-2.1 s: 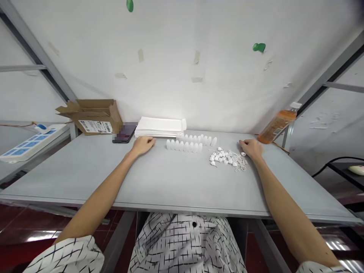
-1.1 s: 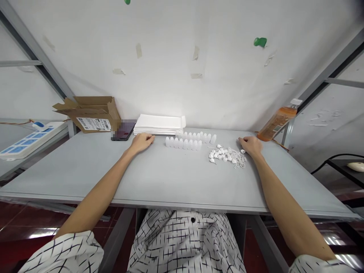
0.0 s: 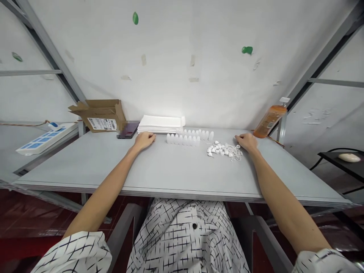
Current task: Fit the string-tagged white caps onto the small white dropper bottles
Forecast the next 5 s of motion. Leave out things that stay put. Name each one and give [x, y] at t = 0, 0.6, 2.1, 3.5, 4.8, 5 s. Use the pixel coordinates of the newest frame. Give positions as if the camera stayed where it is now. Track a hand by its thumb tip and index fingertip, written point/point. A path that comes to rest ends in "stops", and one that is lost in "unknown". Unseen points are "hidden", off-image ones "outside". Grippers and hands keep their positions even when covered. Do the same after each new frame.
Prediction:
small white dropper bottle: [198, 141] [198, 141] [192, 141] [186, 148] [187, 147] [188, 151]
left hand: [156, 136]/[153, 143] [155, 136]/[153, 143] [196, 143]/[197, 140] [188, 149]/[187, 148] [189, 150]/[188, 148] [189, 153]/[189, 152]
right hand: [236, 138]/[236, 142] [236, 137]/[236, 142] [193, 141]/[194, 142] [225, 139]/[224, 139] [224, 135]/[227, 137] [218, 134]/[220, 137]

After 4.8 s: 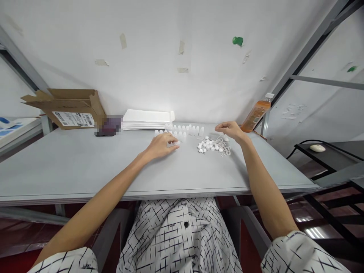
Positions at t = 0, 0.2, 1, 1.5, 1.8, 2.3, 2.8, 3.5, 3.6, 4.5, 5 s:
string-tagged white cap: hidden hidden [203, 138] [198, 143] [198, 147] [200, 151] [200, 153] [206, 160] [206, 160] [206, 160] [202, 159]
left hand: [179, 145]/[178, 144] [180, 149]/[179, 148] [179, 146]/[178, 146] [182, 146]/[179, 147] [182, 144]/[182, 143] [183, 147]/[183, 145] [185, 143]/[185, 145] [186, 142]/[184, 146] [186, 142]/[183, 148] [181, 141]/[180, 144] [179, 140]/[177, 145]
right hand: [215, 130]/[217, 132] [208, 129]/[210, 131] [202, 127]/[203, 130] [194, 136]/[194, 135] [191, 142]/[188, 139] [187, 144]/[184, 144] [184, 141]/[182, 142] [183, 143]/[184, 143] [182, 143]/[184, 143] [188, 137]/[186, 139] [204, 161]/[202, 158]

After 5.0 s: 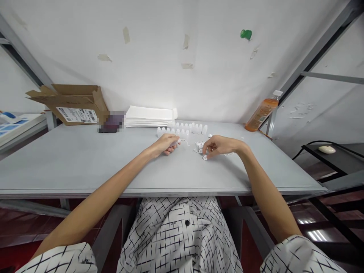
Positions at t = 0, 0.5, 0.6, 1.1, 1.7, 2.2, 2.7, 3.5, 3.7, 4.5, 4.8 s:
small white dropper bottle: [178, 141] [181, 142] [181, 142] [182, 144] [184, 144] [185, 143] [185, 143] [184, 143] [184, 143] [186, 142] [187, 141]
string-tagged white cap: [205, 158] [197, 146] [194, 146] [185, 144] [187, 144] [188, 142] [187, 142] [187, 143] [187, 142] [189, 141] [190, 141]
left hand: [181, 138]/[179, 143] [183, 142]/[181, 145] [183, 142]/[181, 145] [183, 145]/[182, 147] [188, 145]/[184, 151] [189, 144]/[185, 149] [187, 144]/[182, 147] [186, 146]/[182, 148] [186, 145]/[182, 148] [188, 145]/[186, 150] [189, 144]/[188, 149]
right hand: [206, 160]/[205, 157] [198, 150]/[197, 149] [194, 148]/[192, 148] [187, 146]/[184, 145] [187, 147]/[184, 145] [187, 145]/[185, 145] [186, 144]/[186, 144] [186, 145]/[186, 144] [187, 145]/[185, 143] [189, 143]/[188, 142] [188, 142]/[188, 143]

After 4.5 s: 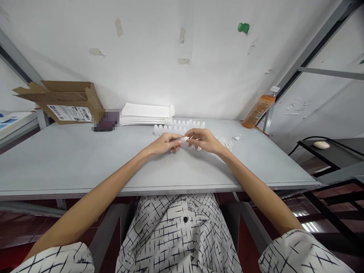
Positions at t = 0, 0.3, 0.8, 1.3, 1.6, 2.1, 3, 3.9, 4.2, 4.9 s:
left hand: [185, 142]/[183, 148] [186, 141]/[185, 146] [185, 145]/[184, 136] [187, 144]/[181, 139] [187, 144]/[181, 139] [185, 144]/[178, 142] [184, 144]/[178, 137] [185, 136]/[183, 136] [185, 139]/[184, 143] [186, 137]/[183, 140]
right hand: [186, 141]/[185, 139] [185, 139]/[186, 141] [185, 133]/[192, 145] [184, 137]/[191, 147] [184, 139]/[187, 143] [185, 140]/[186, 140] [185, 135]/[195, 144] [188, 134]/[191, 142] [187, 137]/[188, 140] [197, 125]/[197, 126]

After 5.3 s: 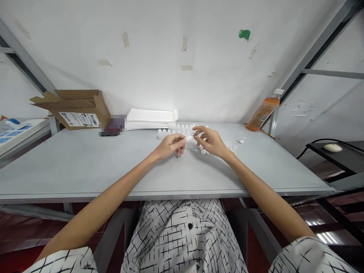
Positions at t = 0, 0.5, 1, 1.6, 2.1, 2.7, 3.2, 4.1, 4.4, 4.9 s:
right hand: [195, 137]/[192, 131] [195, 135]/[195, 137] [195, 135]/[196, 137] [197, 133]/[197, 134] [195, 135]/[194, 136] [194, 136]/[194, 136] [193, 138]/[193, 138] [192, 143]/[191, 142] [192, 144]/[192, 144] [194, 140]/[193, 141]

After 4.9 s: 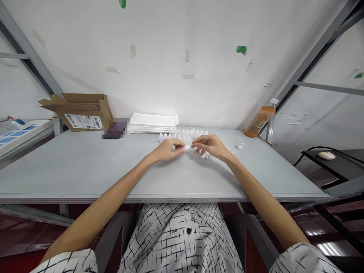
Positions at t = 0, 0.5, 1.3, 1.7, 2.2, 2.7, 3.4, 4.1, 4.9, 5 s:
small white dropper bottle: [187, 147] [186, 148] [143, 130] [146, 135] stops
string-tagged white cap: [189, 147] [189, 147] [144, 126] [146, 132] stops
small white dropper bottle: hidden hidden [188, 141] [188, 141] [188, 141] [188, 141] [185, 146] [180, 152] stops
left hand: [186, 150]/[185, 150] [186, 151]/[186, 150] [148, 133]/[143, 131] [150, 138]/[145, 136] [150, 139]/[146, 139] [140, 123]/[131, 127] [171, 142]/[165, 147] [181, 155]/[181, 150] [181, 152]/[181, 148] [182, 152]/[181, 148]
right hand: [194, 145]/[193, 146] [191, 145]/[193, 148] [197, 138]/[198, 143] [198, 139]/[198, 145] [199, 140]/[199, 146] [189, 139]/[188, 135] [189, 142]/[191, 144] [203, 141]/[205, 143] [190, 140]/[191, 144] [189, 141]/[190, 144]

